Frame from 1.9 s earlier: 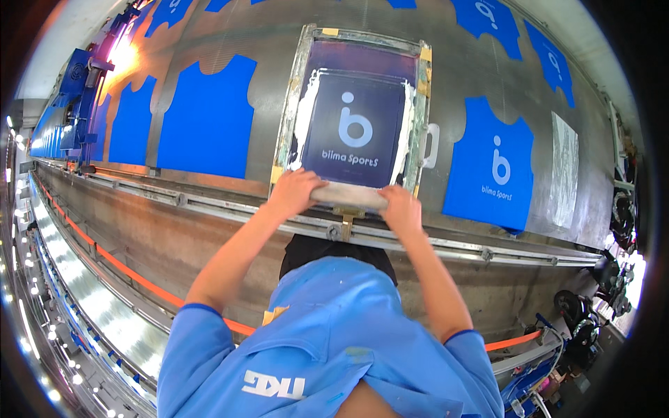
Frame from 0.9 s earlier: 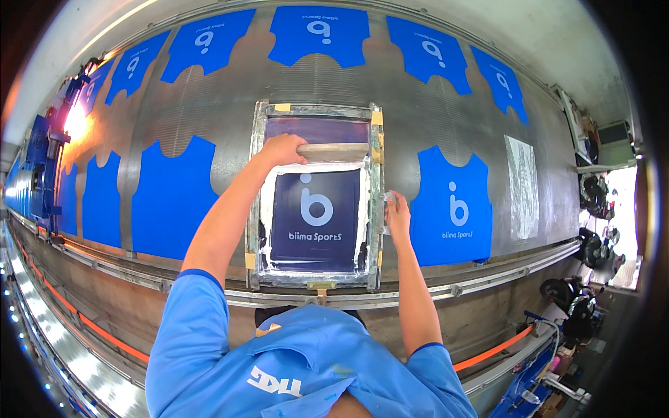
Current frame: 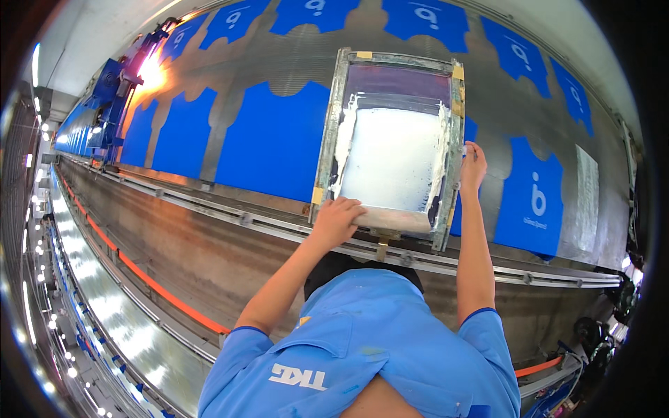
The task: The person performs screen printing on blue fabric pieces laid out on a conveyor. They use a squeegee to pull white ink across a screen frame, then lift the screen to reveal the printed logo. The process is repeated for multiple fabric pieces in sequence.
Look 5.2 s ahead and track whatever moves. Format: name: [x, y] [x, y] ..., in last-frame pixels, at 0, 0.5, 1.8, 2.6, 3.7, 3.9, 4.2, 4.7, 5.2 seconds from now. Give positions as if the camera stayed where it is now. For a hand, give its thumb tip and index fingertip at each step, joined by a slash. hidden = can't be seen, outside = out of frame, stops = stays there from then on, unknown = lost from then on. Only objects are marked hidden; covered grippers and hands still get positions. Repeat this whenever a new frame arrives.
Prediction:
metal screen printing frame: [391, 146] [355, 128] [356, 120] [356, 120] [361, 125] [373, 121] [345, 111] [343, 122] [337, 101]
wooden squeegee: [387, 219] [344, 208] [364, 156] [358, 175] [366, 169] [372, 197] [350, 185] [342, 211] [362, 101]
left hand: [352, 224]/[363, 208] [305, 215]/[325, 199] [328, 156]/[342, 147] [342, 181]/[326, 169] [341, 178]/[354, 161] [346, 211]/[363, 189] [320, 193]/[329, 178] [302, 218]/[323, 198] [324, 105]/[339, 94]
right hand: [469, 144]/[466, 143] [431, 133]/[427, 132] [398, 166]/[394, 153] [376, 181]/[392, 178] [431, 122]/[434, 121] [450, 113]/[449, 112] [432, 109]/[430, 109] [427, 134]/[425, 135] [419, 117]/[424, 97]

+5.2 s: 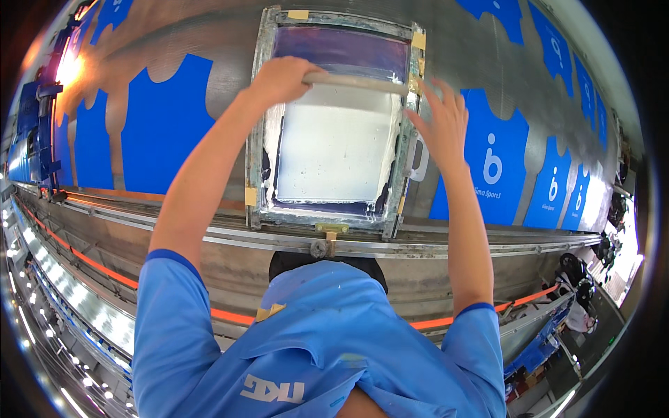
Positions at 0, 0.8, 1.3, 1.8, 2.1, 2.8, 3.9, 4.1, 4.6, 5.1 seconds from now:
metal screen printing frame: [337, 118] [337, 118] [337, 118] [337, 118] [341, 113] [354, 105] [348, 123] stops
wooden squeegee: [350, 84] [333, 151] [338, 138] [358, 74] [354, 94] [357, 185] [355, 92] [357, 83] [351, 144] [346, 173]
left hand: [307, 87]/[324, 74] [292, 159]/[308, 142] [299, 145]/[312, 134] [320, 81]/[335, 68] [318, 97]/[338, 85] [324, 198]/[333, 178] [321, 98]/[333, 87] [319, 87]/[330, 79] [310, 145]/[328, 132] [312, 176]/[323, 165]
right hand: [411, 110]/[420, 89] [375, 159]/[367, 147] [375, 148]/[379, 138] [425, 111]/[434, 106] [419, 112]/[418, 114] [442, 95]/[439, 94] [409, 121]/[419, 100] [393, 98]/[396, 81] [388, 155]/[384, 140] [381, 181]/[380, 169]

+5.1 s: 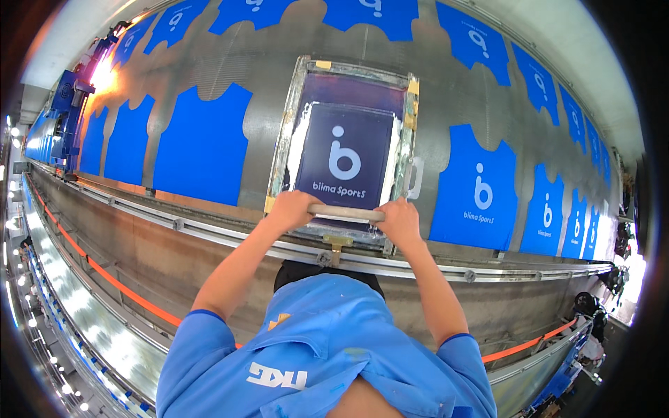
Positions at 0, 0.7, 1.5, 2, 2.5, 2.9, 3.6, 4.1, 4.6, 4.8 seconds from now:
metal screen printing frame: [345, 152] [325, 111] [338, 161] [341, 148] [316, 110] [316, 110] [316, 110] [316, 110] [316, 110] [318, 157]
wooden squeegee: [343, 213] [350, 92] [357, 232] [327, 230] [348, 122] [348, 101] [330, 199] [341, 174] [355, 110] [357, 118]
left hand: [307, 214]/[320, 204] [323, 93]/[334, 86] [320, 237]/[337, 219] [286, 238]/[304, 219] [305, 127]/[320, 116] [312, 106]/[321, 97] [287, 202]/[304, 188] [322, 182]/[303, 166] [339, 120]/[324, 104] [335, 127]/[334, 113]
right hand: [379, 223]/[378, 210] [411, 149]/[413, 148] [440, 142]/[437, 140] [415, 154]/[411, 152] [414, 164]/[417, 156] [384, 115]/[386, 104] [369, 214]/[363, 197] [362, 185]/[376, 178] [420, 171]/[428, 163] [416, 176]/[419, 170]

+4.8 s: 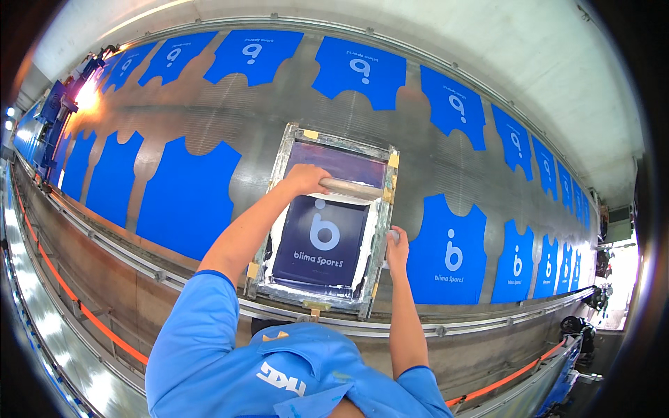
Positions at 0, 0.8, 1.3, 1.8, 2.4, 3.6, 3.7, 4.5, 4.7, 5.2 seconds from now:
metal screen printing frame: [324, 219] [338, 217] [327, 210] [322, 215] [322, 215] [328, 221] [328, 219] [357, 209] [355, 212] [333, 214]
wooden squeegee: [344, 187] [342, 275] [321, 281] [338, 196] [335, 221] [349, 186] [349, 184] [361, 282] [349, 275] [332, 264]
left hand: [327, 194]/[325, 183] [313, 280]/[322, 266] [286, 284]/[300, 271] [307, 200]/[315, 191] [304, 218]/[312, 213] [324, 189]/[331, 181] [324, 188]/[331, 180] [328, 288]/[339, 271] [317, 278]/[321, 268] [297, 267]/[310, 255]
right hand: [389, 233]/[392, 228] [413, 206]/[411, 204] [398, 213]/[396, 211] [387, 223]/[394, 214] [361, 227]/[362, 219] [399, 232]/[399, 232] [399, 230]/[398, 230] [437, 194]/[433, 193] [427, 206]/[423, 205] [398, 218]/[396, 216]

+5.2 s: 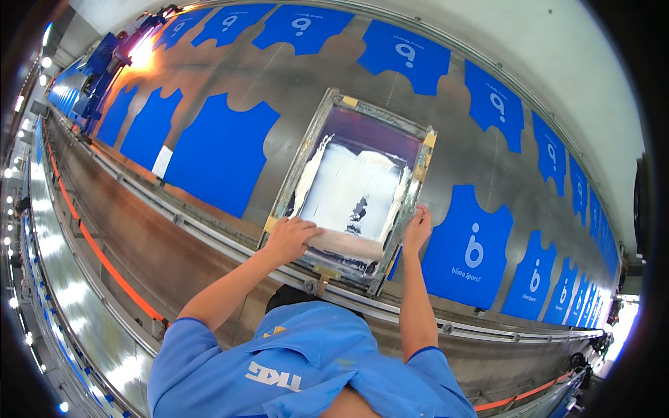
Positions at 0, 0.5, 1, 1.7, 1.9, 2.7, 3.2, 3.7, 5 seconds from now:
metal screen printing frame: [350, 189] [354, 177] [354, 177] [354, 177] [354, 177] [352, 194] [355, 196] [336, 183] [354, 177]
wooden squeegee: [342, 243] [377, 152] [357, 204] [350, 211] [353, 214] [374, 177] [349, 258] [324, 248] [359, 176]
left hand: [305, 241]/[321, 230] [347, 148]/[354, 142] [325, 196]/[335, 191] [337, 217]/[324, 202] [339, 220]/[326, 201] [348, 178]/[360, 170] [317, 256]/[341, 244] [289, 244]/[300, 233] [329, 168]/[339, 163]
right hand: [420, 209]/[418, 207] [403, 168]/[409, 155] [383, 216]/[385, 207] [364, 227]/[377, 217] [366, 224]/[379, 221] [418, 209]/[418, 207] [441, 187]/[440, 183] [418, 191]/[415, 189] [387, 190]/[389, 179]

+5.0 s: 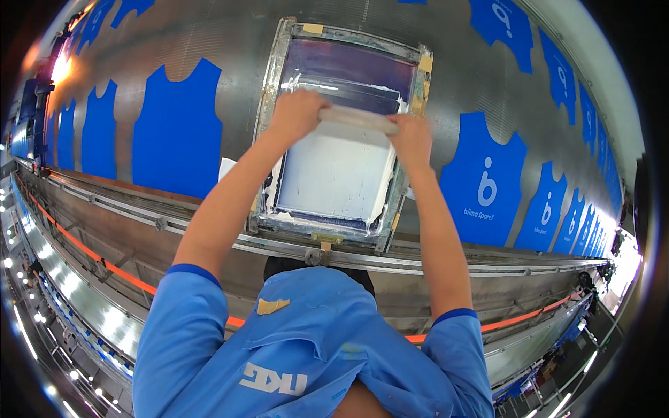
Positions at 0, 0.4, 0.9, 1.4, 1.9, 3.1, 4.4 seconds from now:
wooden squeegee: [354, 119] [338, 184] [336, 168] [370, 99] [362, 126] [266, 138] [365, 103]
left hand: [316, 115]/[327, 106] [299, 181]/[313, 171] [321, 179]/[303, 164] [351, 107]/[328, 91] [329, 130]/[345, 117] [270, 172]/[268, 156] [331, 99]/[340, 91]
right hand: [389, 132]/[391, 119] [374, 196]/[372, 182] [350, 183]/[368, 176] [429, 134]/[435, 128] [421, 138]/[424, 134] [416, 133]/[412, 129] [394, 119]/[400, 104]

